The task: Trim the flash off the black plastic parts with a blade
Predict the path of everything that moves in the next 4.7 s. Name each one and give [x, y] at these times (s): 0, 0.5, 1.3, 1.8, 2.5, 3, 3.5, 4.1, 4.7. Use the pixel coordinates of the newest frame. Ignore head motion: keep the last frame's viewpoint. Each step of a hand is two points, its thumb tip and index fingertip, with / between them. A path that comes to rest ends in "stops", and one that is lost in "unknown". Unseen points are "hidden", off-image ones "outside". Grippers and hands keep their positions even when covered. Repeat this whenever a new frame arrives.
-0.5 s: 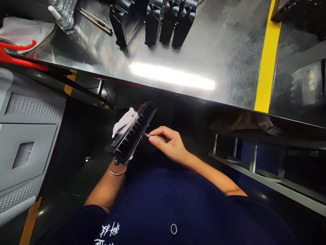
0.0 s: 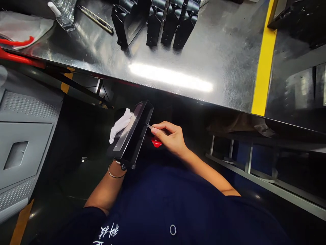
black ribbed plastic housing: [129, 129] [125, 125] [111, 121] [114, 121] [95, 116] [97, 117] [127, 119] [141, 133] [135, 150]
slim metal trimming knife: [158, 130] [172, 126] [154, 125] [151, 126] [159, 131] [158, 129] [160, 143] [163, 122] [177, 121]
right hand: [151, 130]/[150, 128] [155, 130]/[155, 115] [151, 126]/[150, 126] [150, 127]/[149, 129] [154, 133]/[153, 129] [153, 129]/[151, 126] [156, 146]/[154, 142] [156, 124]/[156, 122] [168, 127]/[166, 123]

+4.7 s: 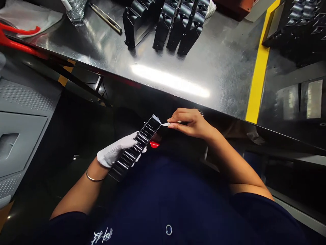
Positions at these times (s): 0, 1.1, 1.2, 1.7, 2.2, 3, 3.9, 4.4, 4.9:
black ribbed plastic housing: [135, 148] [146, 146] [146, 147] [152, 129] [151, 134] [147, 133] [149, 138] [146, 144] [148, 143]
slim metal trimming knife: [178, 122] [173, 123] [174, 126] [180, 125] [185, 129] [185, 128] [180, 138] [174, 134] [174, 136]
left hand: [139, 141]/[150, 138] [152, 143]/[153, 140] [152, 143]/[152, 139] [150, 141]/[139, 122] [150, 146]/[142, 126] [144, 139]/[142, 125] [146, 144]/[145, 129] [147, 144]/[148, 135] [150, 142]/[153, 134]
right hand: [170, 128]/[168, 124] [165, 122]/[160, 122] [163, 123]/[162, 126] [166, 130]/[170, 124] [164, 140]/[177, 132] [174, 129]/[174, 130] [169, 144]/[176, 140] [162, 159]/[171, 136] [162, 153]/[173, 134]

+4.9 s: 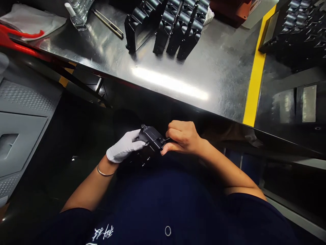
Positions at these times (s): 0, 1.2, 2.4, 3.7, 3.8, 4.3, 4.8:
black ribbed plastic housing: [146, 144] [149, 120] [140, 131] [135, 132] [135, 133] [138, 133] [139, 133]
slim metal trimming knife: [172, 138] [177, 124] [166, 127] [166, 146] [163, 147] [167, 146] [168, 142]
left hand: [148, 143]/[151, 136] [129, 123]/[119, 115] [139, 129]/[144, 120] [136, 144]/[138, 125] [137, 144]/[140, 126] [141, 140]/[146, 131] [143, 138]/[146, 132]
right hand: [160, 154]/[172, 135] [164, 121]/[163, 125] [161, 128]/[160, 128] [163, 147]/[161, 147] [162, 167]/[162, 151] [158, 156]/[171, 148] [159, 150]/[169, 142]

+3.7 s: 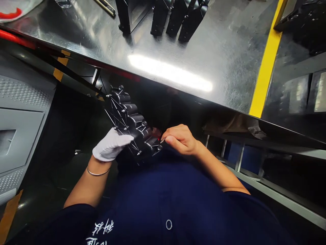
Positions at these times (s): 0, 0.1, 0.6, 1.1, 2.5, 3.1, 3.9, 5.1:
black ribbed plastic housing: [132, 126] [133, 126] [136, 127] [138, 126] [133, 124] [130, 121] [135, 126] [148, 134]
slim metal trimming knife: [166, 140] [163, 141] [167, 139] [168, 136] [172, 122] [167, 111] [167, 129] [178, 130]
left hand: [134, 139]/[135, 119] [135, 139]/[138, 119] [140, 134]/[144, 125] [141, 131]/[145, 125] [139, 125]/[139, 115] [130, 123]/[132, 110] [141, 131]/[142, 117] [140, 130]/[144, 126]
right hand: [163, 141]/[160, 141] [162, 162]/[162, 145] [158, 150]/[171, 141] [159, 144]/[169, 136] [160, 119]/[160, 124] [160, 114]/[162, 111] [155, 139]/[167, 128] [170, 141]/[174, 142]

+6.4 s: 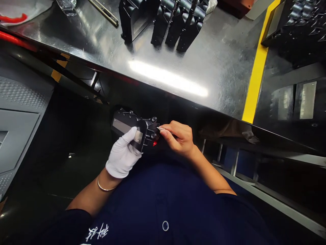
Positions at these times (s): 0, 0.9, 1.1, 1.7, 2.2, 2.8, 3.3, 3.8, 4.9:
black ribbed plastic housing: [135, 130] [135, 132] [134, 130] [138, 140] [112, 126] [115, 128] [120, 126] [126, 125] [137, 129]
slim metal trimming knife: [166, 131] [166, 132] [165, 132] [175, 118] [162, 137] [164, 131] [174, 135] [184, 136] [182, 131]
left hand: [133, 132]/[133, 125] [133, 135]/[137, 123] [133, 134]/[136, 121] [137, 144]/[137, 125] [135, 138]/[125, 121] [141, 137]/[136, 129] [141, 130]/[138, 124] [144, 133]/[143, 127] [146, 131]/[148, 130]
right hand: [161, 131]/[159, 130] [163, 132]/[158, 131] [160, 133]/[156, 133] [172, 117]/[166, 120] [158, 137]/[156, 142] [162, 129]/[161, 126] [161, 131]/[161, 132] [162, 151]/[169, 148] [162, 142]/[169, 139]

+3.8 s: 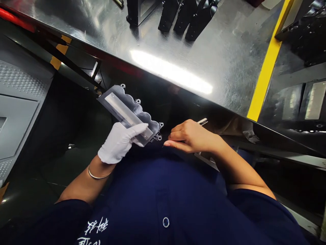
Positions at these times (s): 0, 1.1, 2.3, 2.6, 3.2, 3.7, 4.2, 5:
black ribbed plastic housing: [129, 116] [140, 120] [157, 122] [149, 122] [152, 143] stops
slim metal trimming knife: [187, 129] [186, 124] [180, 132] [175, 123] [175, 132] [166, 130] [165, 132] [165, 138]
left hand: [147, 125]/[146, 119] [149, 124]/[151, 122] [149, 116]/[151, 121] [141, 115]/[141, 124] [158, 127]/[148, 137] [153, 127]/[145, 136] [152, 126]/[145, 135] [154, 127]/[147, 136]
right hand: [165, 144]/[171, 142] [165, 135]/[172, 133] [157, 136]/[157, 114] [162, 126]/[157, 116] [166, 133]/[163, 131] [167, 127]/[165, 134] [165, 131]/[166, 138] [166, 138]/[174, 144]

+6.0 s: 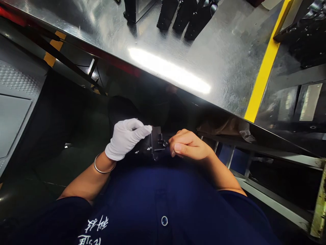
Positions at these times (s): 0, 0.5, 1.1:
black ribbed plastic housing: [152, 143] [151, 142] [150, 136]
slim metal trimming knife: [171, 143] [167, 141] [165, 133]
left hand: [151, 127]/[142, 135] [151, 124]/[143, 134] [147, 118]/[137, 132]
right hand: [171, 144]/[172, 152] [158, 152]/[174, 143] [159, 140]/[173, 136]

